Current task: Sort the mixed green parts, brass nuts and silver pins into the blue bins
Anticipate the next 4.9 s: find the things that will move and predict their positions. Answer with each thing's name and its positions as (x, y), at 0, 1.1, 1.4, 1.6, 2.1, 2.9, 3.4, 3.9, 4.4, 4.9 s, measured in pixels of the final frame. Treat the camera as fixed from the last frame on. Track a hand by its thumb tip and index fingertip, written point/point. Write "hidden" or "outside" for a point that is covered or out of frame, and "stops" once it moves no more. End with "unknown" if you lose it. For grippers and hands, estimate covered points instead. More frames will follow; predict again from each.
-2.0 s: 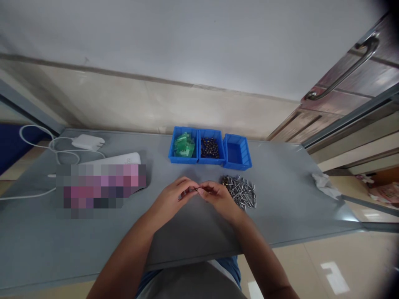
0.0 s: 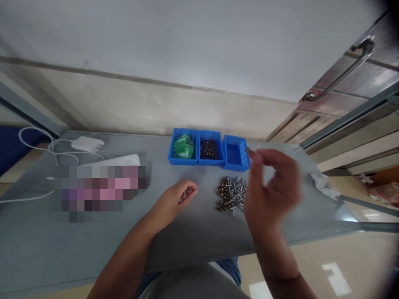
silver pin: hidden (212, 184) (200, 188) (198, 190) (197, 192) (214, 182) (216, 189) hidden hidden hidden
silver pin: hidden hidden hidden hidden hidden hidden hidden (214, 189) (199, 189) (198, 192)
right hand: (248, 163)/(248, 155) (214, 185)/(213, 183) (203, 190)/(200, 187) (201, 191)/(199, 189) (199, 193)/(195, 193) (219, 186)/(218, 183) (218, 191)/(217, 186) (217, 191)/(216, 189) (198, 191)/(198, 192) (199, 193)/(197, 196)

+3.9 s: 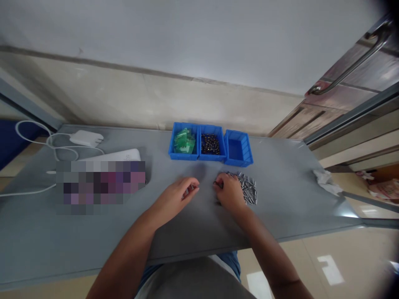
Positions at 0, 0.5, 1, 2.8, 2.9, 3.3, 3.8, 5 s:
silver pin: (215, 184) (200, 184) (199, 186) (257, 175) hidden hidden hidden hidden
silver pin: hidden hidden hidden hidden hidden hidden (211, 176) (198, 181)
right hand: (218, 186)/(217, 184) (199, 186)/(200, 187) (200, 187)/(199, 191) (242, 185)/(248, 177) unknown

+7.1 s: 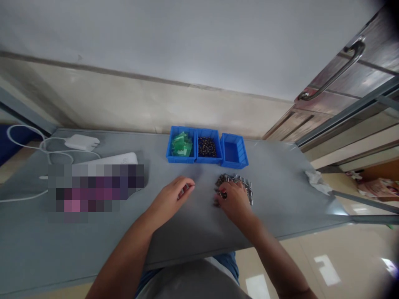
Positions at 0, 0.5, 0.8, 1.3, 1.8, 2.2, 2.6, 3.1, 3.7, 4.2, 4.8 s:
silver pin: hidden (213, 186) (211, 180) (199, 187) (199, 189) (199, 188) (199, 187) hidden hidden hidden hidden
silver pin: hidden hidden hidden hidden hidden hidden hidden hidden hidden (206, 177) (197, 185)
right hand: (220, 194)/(220, 192) (217, 190)/(215, 188) (214, 184)/(213, 183) (201, 189)/(199, 191) (202, 189)/(199, 189) (199, 193)/(200, 187) (200, 191)/(198, 186) (263, 175)/(280, 168) (219, 183)/(216, 181) (209, 180)/(204, 178) (198, 189)/(199, 182)

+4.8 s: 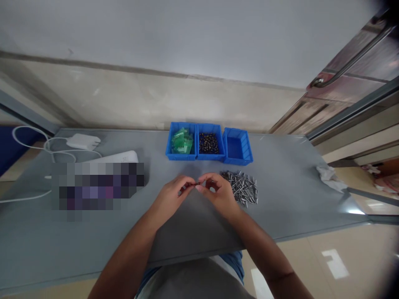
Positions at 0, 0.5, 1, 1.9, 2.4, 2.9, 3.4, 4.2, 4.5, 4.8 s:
silver pin: (198, 184) (198, 184) (278, 165) hidden hidden hidden hidden hidden hidden hidden
silver pin: hidden hidden hidden hidden (199, 184) (198, 184) (199, 184) (205, 184) (229, 142) hidden
right hand: (198, 188)/(199, 180) (201, 187)/(197, 181) (275, 183)/(286, 168) (225, 178)/(221, 177) (201, 186)/(198, 183) (200, 189)/(200, 182) (201, 189)/(200, 183) (208, 189)/(204, 186) (231, 158)/(232, 146) (221, 184)/(221, 178)

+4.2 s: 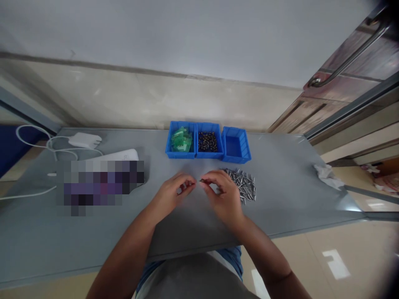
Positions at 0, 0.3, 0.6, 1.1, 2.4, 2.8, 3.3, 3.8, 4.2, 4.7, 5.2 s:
silver pin: (203, 180) (226, 139) hidden hidden hidden hidden hidden hidden hidden hidden hidden
silver pin: hidden hidden hidden hidden (197, 182) (197, 181) (195, 181) (199, 179) (226, 139) (220, 192) hidden
right hand: (206, 185)/(202, 181) (228, 155)/(229, 143) (220, 182)/(219, 176) (224, 180)/(217, 178) (198, 185)/(195, 183) (199, 184)/(197, 182) (199, 184)/(196, 182) (203, 183)/(201, 182) (235, 150)/(238, 141) (222, 196)/(217, 191) (221, 187)/(215, 182)

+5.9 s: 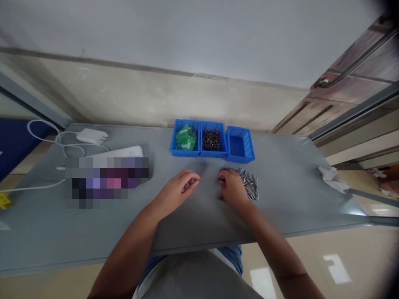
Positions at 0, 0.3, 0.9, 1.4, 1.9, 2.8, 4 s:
silver pin: hidden (216, 172) (202, 180) stops
right hand: (224, 182)/(218, 179) (219, 175)/(212, 173) (203, 178)/(203, 182) stops

